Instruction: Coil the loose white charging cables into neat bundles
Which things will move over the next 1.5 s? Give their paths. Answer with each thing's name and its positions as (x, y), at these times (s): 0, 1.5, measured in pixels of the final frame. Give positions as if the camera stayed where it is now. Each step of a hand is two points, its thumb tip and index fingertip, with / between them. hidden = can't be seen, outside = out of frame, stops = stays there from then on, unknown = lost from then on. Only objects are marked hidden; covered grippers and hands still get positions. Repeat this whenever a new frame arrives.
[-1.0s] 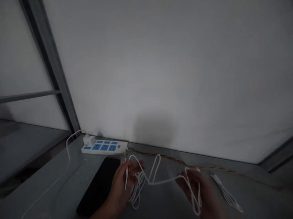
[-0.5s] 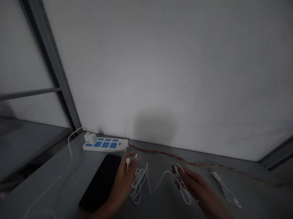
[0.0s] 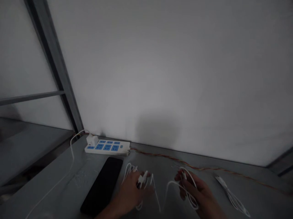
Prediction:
white charging cable: (163, 192) (162, 203)

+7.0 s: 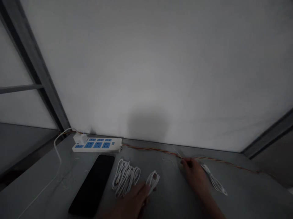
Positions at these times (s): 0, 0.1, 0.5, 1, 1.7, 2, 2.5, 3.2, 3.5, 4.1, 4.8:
white charging cable: (152, 183) (151, 180) (151, 180) (151, 180) (152, 177) (153, 176) (155, 182) (156, 181) (157, 182) (156, 180) (158, 205)
thin twist tie: (178, 153) (177, 151) (147, 171) (146, 175) (144, 181) (146, 179) hidden hidden hidden hidden hidden
right hand: (182, 159)/(181, 161) (181, 157)/(179, 158) (152, 178)/(149, 184) (149, 185)/(145, 181) (148, 179)/(155, 195) (149, 178)/(152, 194) (149, 185)/(146, 185) (150, 192)/(146, 195) (154, 189)/(151, 193) (155, 187)/(153, 194) (161, 205)/(159, 202)

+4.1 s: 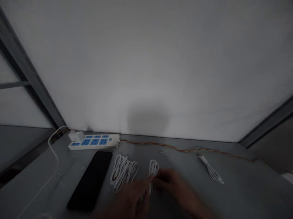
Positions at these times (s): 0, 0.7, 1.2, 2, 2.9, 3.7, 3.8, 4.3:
white charging cable: (152, 174) (154, 197) (151, 189) (152, 186) (147, 186) (173, 157) (181, 156) (198, 168)
white charging cable: (131, 172) (131, 172) (131, 172) (131, 172) (131, 172) (131, 172) (134, 173) (147, 180)
left hand: (144, 194)/(158, 176) (151, 190)/(156, 184) (143, 182)/(148, 173) (148, 190)/(157, 180) (146, 178)/(144, 162) (133, 171)/(138, 164) (131, 169)/(134, 164) (140, 178)/(147, 168)
right hand: (152, 180)/(150, 187) (158, 196)/(156, 194) (154, 192)/(150, 197) (154, 183)/(154, 188) unknown

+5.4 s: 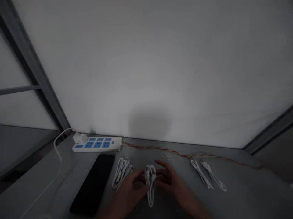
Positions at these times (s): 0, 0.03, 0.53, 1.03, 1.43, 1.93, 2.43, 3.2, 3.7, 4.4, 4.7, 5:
white charging cable: (150, 183) (149, 183) (146, 178) (146, 180) (149, 187) (151, 196) (150, 194) (148, 195) (146, 191) (147, 193) (153, 194) (153, 193)
left hand: (149, 183)/(150, 171) (148, 183)/(150, 171) (147, 183)/(151, 170) (146, 176)/(149, 178) (145, 178)/(149, 181) (150, 192)/(148, 196) (149, 192)/(144, 189) (145, 176)/(146, 179) (145, 175)/(144, 180) (146, 176)/(147, 179) (148, 177)/(147, 181) (150, 179)/(147, 182)
right hand: (154, 180)/(154, 162) (154, 181)/(153, 162) (148, 186)/(147, 186) (154, 179)/(152, 182) (157, 181)/(159, 178) unknown

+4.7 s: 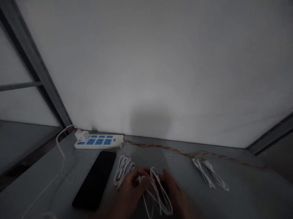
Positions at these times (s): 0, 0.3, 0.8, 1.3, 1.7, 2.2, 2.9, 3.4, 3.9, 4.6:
white charging cable: (156, 192) (156, 191) (156, 191) (154, 184) (155, 189) (154, 188) (159, 180) (169, 178) (157, 188) (160, 177)
left hand: (150, 175)/(149, 179) (151, 176)/(149, 180) (150, 178)/(149, 181) (145, 167)/(141, 168) (152, 175)/(149, 176) (151, 176)/(150, 181) (151, 188)/(154, 171) (144, 186)/(151, 175) (147, 167)/(149, 168) (137, 156)/(140, 154)
right hand: (160, 169)/(148, 177) (154, 171)/(153, 171) (158, 171)/(156, 173) (169, 162)/(167, 177) (159, 175)/(161, 180) (164, 166)/(160, 169) (172, 166)/(166, 160) (194, 150)/(187, 151) (166, 167)/(168, 179) (184, 159)/(181, 164)

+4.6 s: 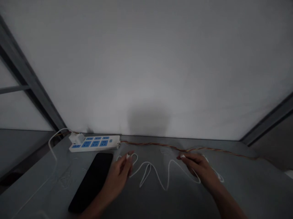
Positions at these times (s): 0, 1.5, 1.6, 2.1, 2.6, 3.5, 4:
white charging cable: (157, 175) (149, 161) (148, 161) (148, 161) (148, 160) (148, 161) (149, 167)
left hand: (132, 156)/(136, 153) (136, 170)/(143, 166) (135, 170)/(143, 166) (136, 171)/(142, 169) (135, 172)/(142, 171) (136, 174)/(140, 171) (136, 164)/(137, 161)
right hand: (179, 155)/(176, 161) (167, 173)/(160, 172) (167, 173)/(161, 172) (166, 172)/(162, 172) (167, 172)/(161, 172) (167, 174)/(163, 172) (165, 164)/(163, 167)

